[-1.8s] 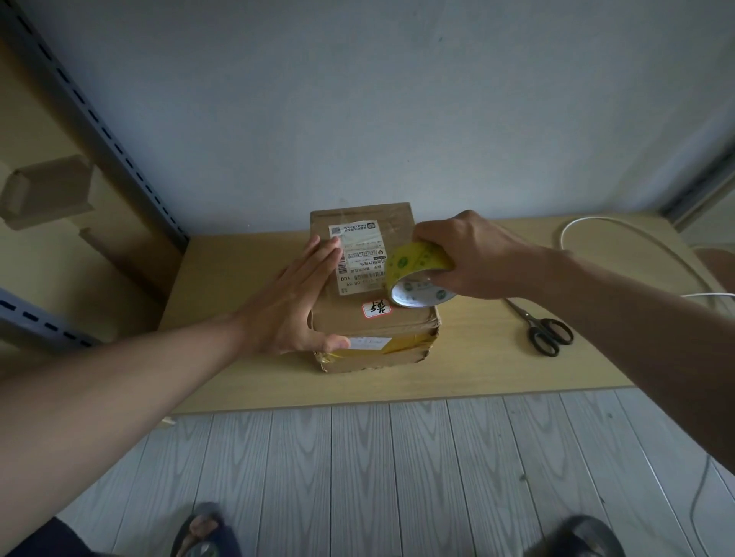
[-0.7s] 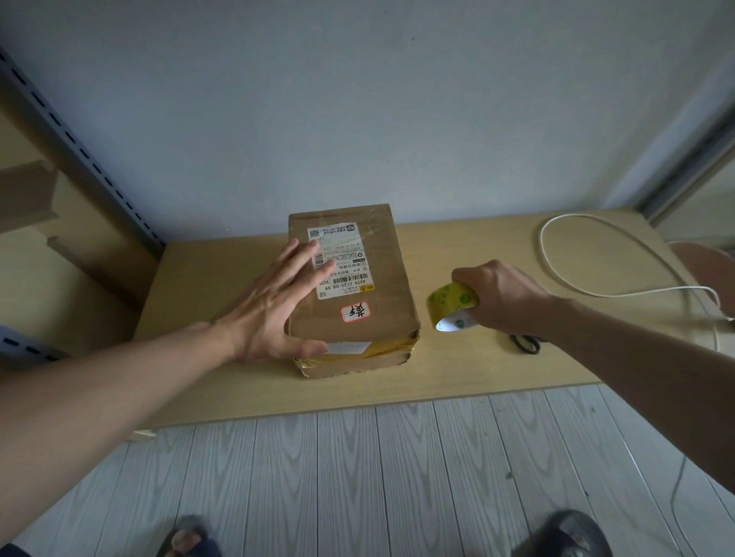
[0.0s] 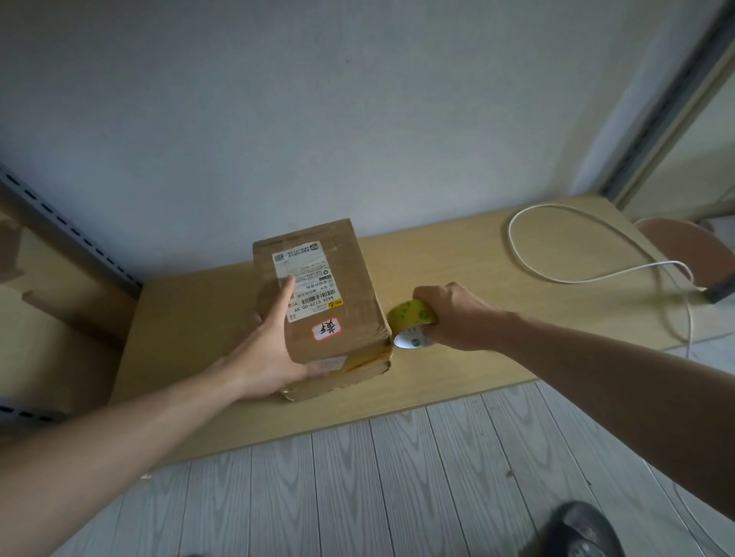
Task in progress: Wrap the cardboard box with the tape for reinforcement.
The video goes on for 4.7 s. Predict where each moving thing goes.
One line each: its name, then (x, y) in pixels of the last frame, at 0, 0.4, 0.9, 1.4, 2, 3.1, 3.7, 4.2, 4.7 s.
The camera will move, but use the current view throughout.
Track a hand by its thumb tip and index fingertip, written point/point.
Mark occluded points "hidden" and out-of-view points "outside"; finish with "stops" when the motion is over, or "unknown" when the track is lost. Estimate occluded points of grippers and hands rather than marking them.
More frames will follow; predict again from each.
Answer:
cardboard box: (322, 308) (298, 303) (234, 320) (287, 312) (290, 309) (298, 307) (297, 301) (256, 309) (232, 314)
yellow-green tape roll: (413, 324) (377, 310) (202, 305) (261, 299) (325, 293) (385, 312) (378, 314) (284, 305) (308, 294)
left hand: (337, 371)/(288, 271) (276, 374)/(243, 289) (203, 398)/(209, 319) (289, 359)/(284, 303) (292, 355)/(272, 269) (296, 352)/(284, 268) (370, 344)/(359, 298) (276, 331)/(270, 263) (213, 348)/(218, 300)
right hand: (426, 325)/(424, 319) (379, 311)/(378, 293) (222, 311)/(210, 285) (274, 294)/(267, 283) (331, 285)/(333, 273) (395, 305)/(392, 300) (381, 311)/(385, 300) (281, 311)/(287, 290) (297, 308)/(315, 275)

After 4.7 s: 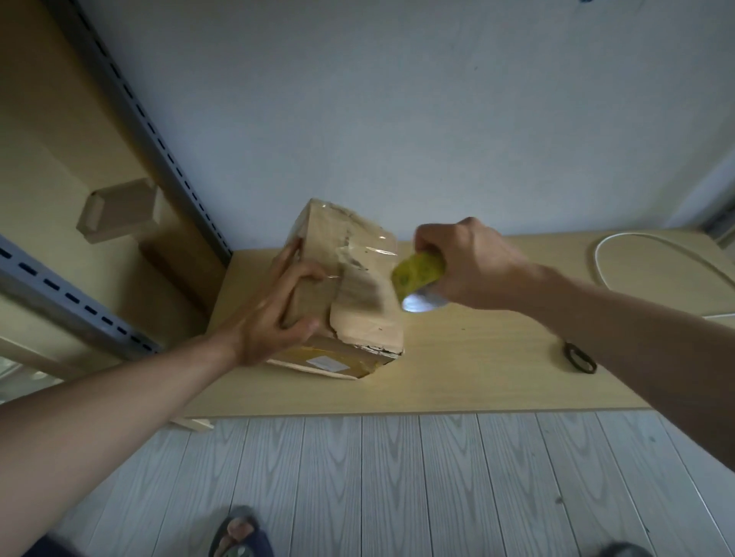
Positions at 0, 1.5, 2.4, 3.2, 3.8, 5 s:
cardboard box: (339, 291) (344, 297) (357, 293) (336, 294) (331, 291) (338, 288)
yellow-green tape roll: (421, 283) (427, 312) (442, 306) (304, 288) (403, 285) (417, 305)
left hand: (322, 318)/(326, 276) (323, 340)/(324, 294) (419, 341)/(412, 292) (325, 340)/(316, 299) (312, 350)/(303, 286) (394, 340)/(389, 285)
right hand: (411, 294)/(428, 266) (435, 299)/(431, 294) (452, 292)/(451, 292) (307, 294)/(318, 283) (415, 281)/(417, 272) (433, 297)/(431, 291)

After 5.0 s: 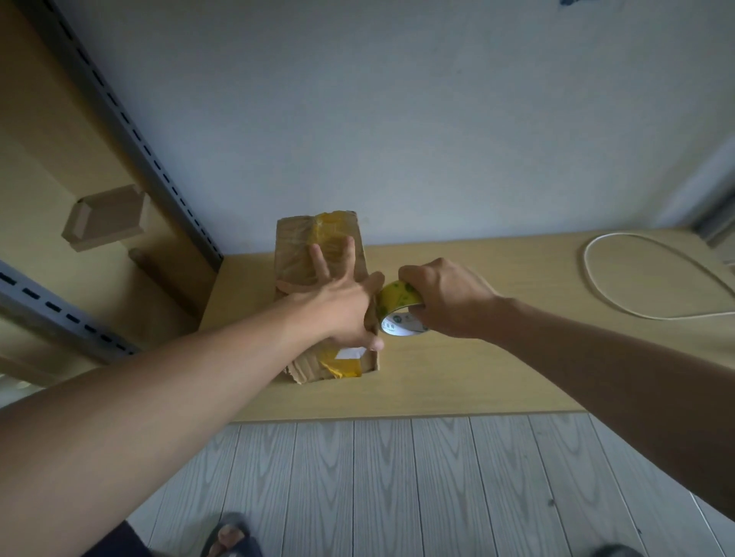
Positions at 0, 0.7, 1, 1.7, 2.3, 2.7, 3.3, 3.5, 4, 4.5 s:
cardboard box: (325, 293) (316, 300) (314, 299) (314, 296) (316, 293) (319, 293) (324, 291) (326, 289) (367, 287) (369, 290)
yellow-green tape roll: (403, 309) (307, 295) (314, 302) (391, 280) (404, 290) (407, 299) (411, 300) (412, 303) (455, 281) (348, 291)
left hand: (381, 344)/(376, 289) (319, 334)/(303, 255) (306, 343)/(298, 273) (297, 346)/(295, 293) (293, 342)/(302, 297) (296, 338)/(309, 302) (327, 344)/(341, 290) (374, 343)/(374, 268) (437, 310)/(419, 271) (373, 339)/(348, 270)
right hand: (419, 300)/(417, 295) (324, 297)/(329, 283) (310, 303)/(318, 272) (406, 268)/(399, 260) (416, 283)/(410, 273) (421, 287)/(415, 283) (421, 287)/(420, 289) (422, 287)/(421, 289) (470, 268)/(467, 258) (356, 295)/(352, 274)

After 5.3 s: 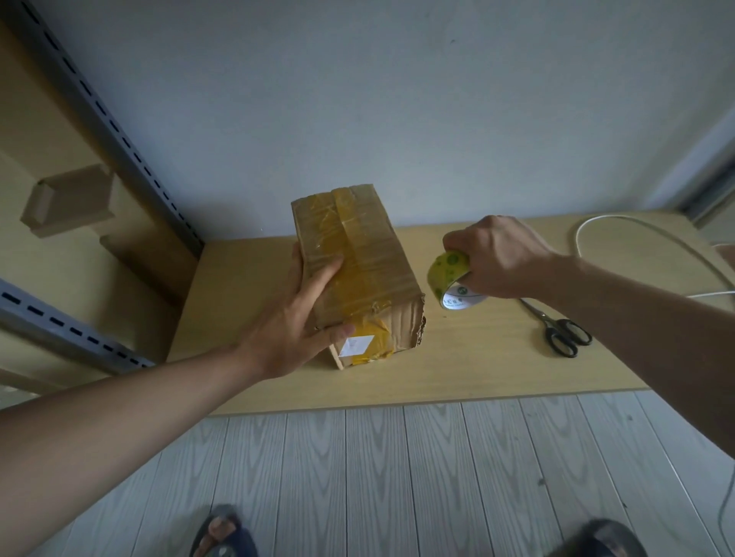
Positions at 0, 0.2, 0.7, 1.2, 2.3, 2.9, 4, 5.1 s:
cardboard box: (357, 276) (357, 275) (365, 273) (353, 273) (295, 280) (281, 285) (350, 264) (370, 268)
yellow-green tape roll: (457, 281) (451, 293) (448, 301) (433, 292) (405, 298) (373, 315) (427, 205) (398, 282)
left hand: (355, 325)/(339, 253) (355, 328)/(342, 254) (434, 335)/(428, 239) (409, 319)/(399, 267) (284, 330)/(274, 277) (271, 346)/(252, 297) (407, 237)/(373, 219) (392, 350)/(426, 254)
right hand: (465, 269)/(472, 266) (455, 286)/(464, 279) (458, 293)/(459, 287) (450, 285)/(445, 271) (408, 297)/(417, 282) (374, 299)/(377, 294) (448, 186)/(447, 178) (411, 273)/(393, 256)

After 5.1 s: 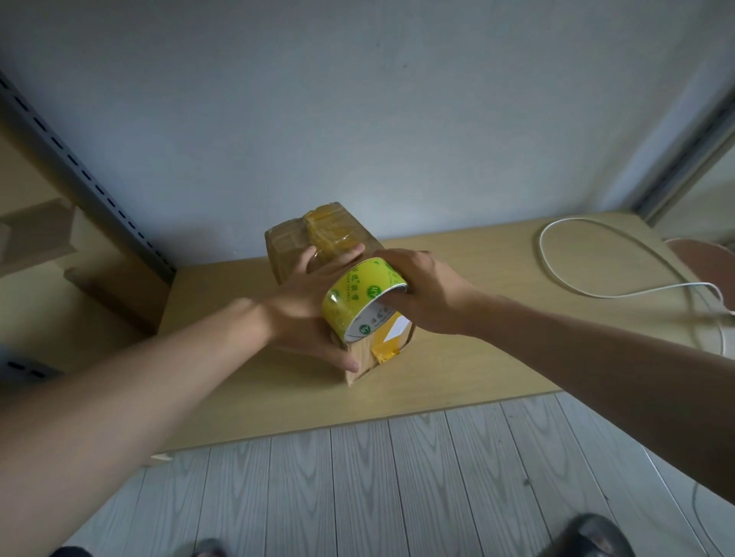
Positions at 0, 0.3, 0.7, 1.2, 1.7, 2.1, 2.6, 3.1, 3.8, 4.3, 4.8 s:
cardboard box: (338, 287) (339, 290) (341, 290) (344, 289) (347, 289) (346, 289) (363, 291) (328, 326) (321, 357) (318, 355) (323, 353)
yellow-green tape roll: (365, 300) (382, 282) (401, 274) (411, 278) (439, 260) (450, 268) (450, 280) (429, 280) (426, 279) (422, 263) (412, 294)
left hand: (363, 367)/(392, 270) (357, 359)/(382, 279) (359, 362)/(362, 265) (360, 374)/(378, 262) (375, 357)/(384, 259) (375, 373)/(393, 266) (335, 344)/(433, 265) (379, 399)/(399, 265) (350, 453)/(403, 314) (354, 449)/(399, 309) (355, 448)/(404, 301)
right hand: (377, 290)/(360, 274) (407, 265)/(394, 252) (410, 267)/(410, 261) (429, 272)/(425, 265) (466, 251)/(446, 244) (475, 252)/(457, 252) (468, 261)/(449, 260) (441, 267)/(432, 270) (409, 265)/(417, 261) (404, 249)/(412, 247) (408, 280)/(402, 279)

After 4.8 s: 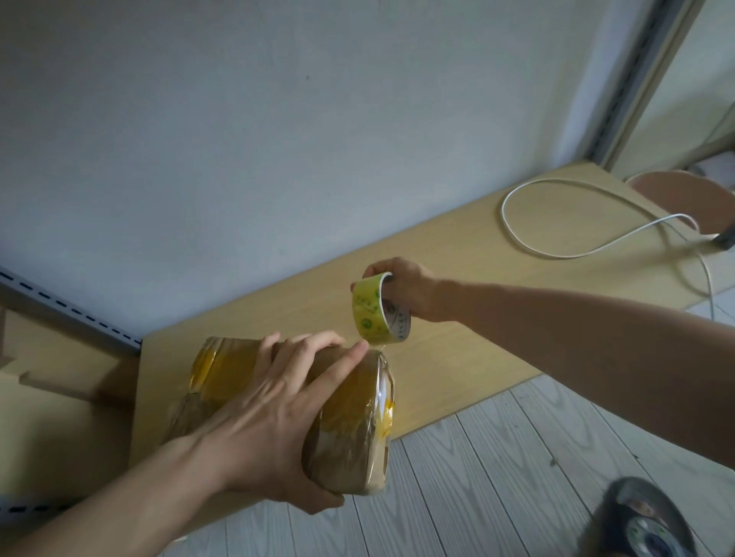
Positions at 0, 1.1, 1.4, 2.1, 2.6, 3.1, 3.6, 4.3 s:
cardboard box: (285, 411) (301, 396) (298, 394) (300, 394) (308, 391) (322, 384) (323, 386) (317, 366)
yellow-green tape roll: (380, 308) (409, 311) (441, 333) (451, 410) (464, 393) (491, 326) (451, 437) (430, 360)
left hand: (345, 505)/(359, 330) (369, 456)/(357, 284) (379, 432)/(347, 271) (381, 437)/(360, 276) (379, 434)/(392, 284) (388, 433)/(380, 269) (398, 432)/(414, 295) (393, 347)/(367, 265)
right hand: (373, 295)/(366, 296) (422, 301)/(411, 300) (459, 328)/(442, 321) (468, 390)/(426, 359) (478, 369)/(418, 327) (502, 323)/(455, 308) (462, 405)/(404, 339) (450, 362)/(409, 319)

